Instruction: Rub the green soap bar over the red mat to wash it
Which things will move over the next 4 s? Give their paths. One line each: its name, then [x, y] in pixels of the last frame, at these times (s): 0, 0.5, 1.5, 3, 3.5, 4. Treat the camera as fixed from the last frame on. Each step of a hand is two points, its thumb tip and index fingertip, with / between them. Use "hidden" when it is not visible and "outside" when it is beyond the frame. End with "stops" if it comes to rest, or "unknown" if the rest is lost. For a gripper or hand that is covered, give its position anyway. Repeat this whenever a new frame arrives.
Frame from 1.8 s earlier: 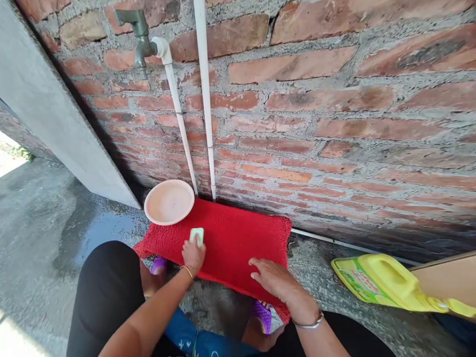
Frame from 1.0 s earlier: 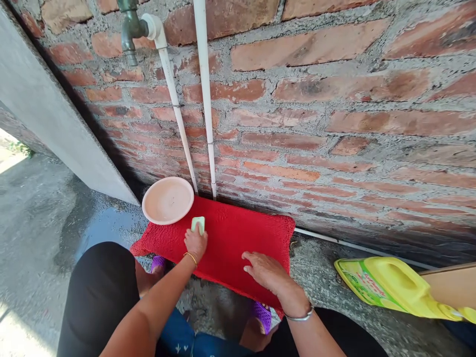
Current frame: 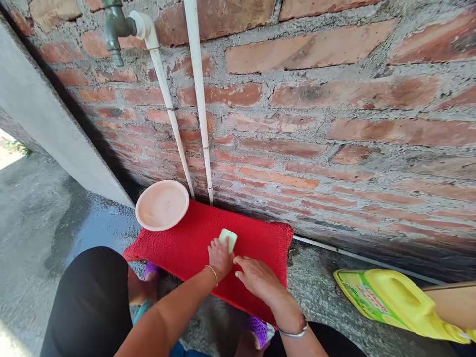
pale green soap bar: [227, 241] [199, 221] [234, 231] [213, 237] [231, 274] hidden
left hand: [230, 253]/[226, 237] [205, 227]/[198, 218] [234, 239]/[230, 226] [217, 248]/[213, 236] [230, 290]/[227, 268] unknown
right hand: [239, 272]/[233, 265] [240, 273]/[233, 267] [240, 274]/[232, 268] [247, 261]/[242, 260] [243, 260]/[239, 259] [235, 265]/[228, 261]

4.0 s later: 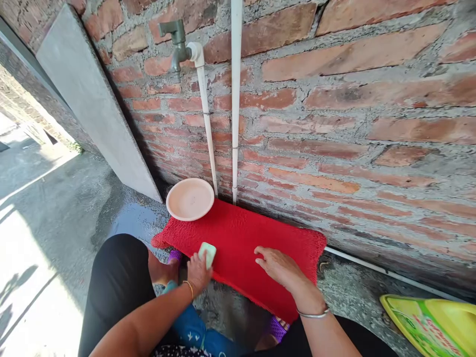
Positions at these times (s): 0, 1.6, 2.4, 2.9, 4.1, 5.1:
pale green soap bar: hidden [195, 247] [185, 244] [194, 243] [214, 252] [201, 246]
right hand: [260, 259]/[253, 256] [260, 266]/[253, 260] stops

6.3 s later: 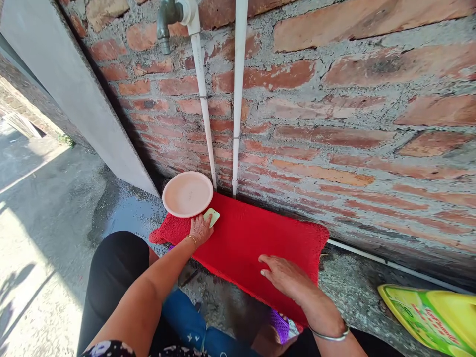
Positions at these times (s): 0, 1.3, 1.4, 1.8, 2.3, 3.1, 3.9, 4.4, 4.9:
pale green soap bar: [210, 217] [233, 257] [235, 261] [226, 272] [185, 244] [274, 303] [277, 284] [285, 289] [312, 317]
right hand: [266, 270]/[257, 261] [265, 269]/[257, 259] [268, 271]/[259, 262] [273, 277]/[264, 268] [275, 279]/[265, 268] [318, 286]/[308, 274] [320, 292]/[308, 280] [323, 292]/[311, 282] [363, 269]/[348, 264]

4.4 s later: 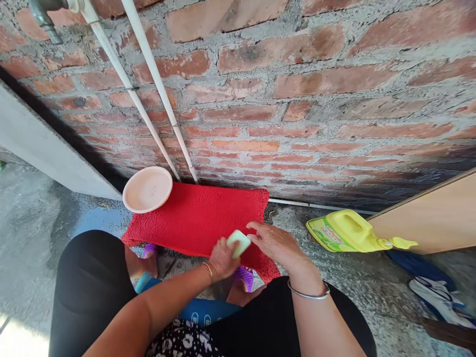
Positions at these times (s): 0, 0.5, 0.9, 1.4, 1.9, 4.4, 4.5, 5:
pale green soap bar: [238, 244] [258, 257] [183, 215] [234, 246] [169, 237] hidden [168, 233] [222, 261]
left hand: [236, 258]/[234, 242] [253, 269]/[252, 250] [188, 218]/[181, 212] [234, 265]/[232, 244] [173, 246]/[168, 234] unknown
right hand: [252, 233]/[247, 230] [270, 207]/[266, 208] [261, 208]/[257, 211] [248, 207]/[247, 209] [230, 206]/[229, 208] [225, 228]/[220, 225] [226, 228]/[221, 225] [218, 261]/[210, 238]

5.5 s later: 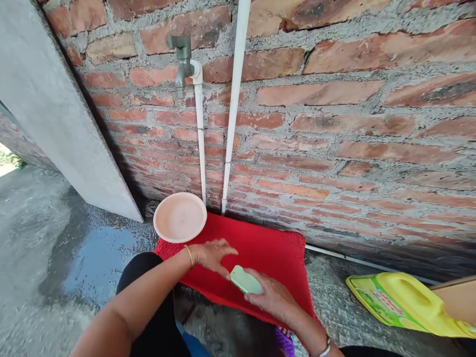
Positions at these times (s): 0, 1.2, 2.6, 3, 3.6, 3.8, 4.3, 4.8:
pale green soap bar: hidden [317, 293] [235, 229] [304, 257] [262, 250] [304, 272] [213, 243] [300, 284]
left hand: [228, 274]/[235, 257] [202, 250]/[210, 243] [201, 217]/[203, 213] [200, 218]/[203, 215] [198, 219]/[201, 216] stops

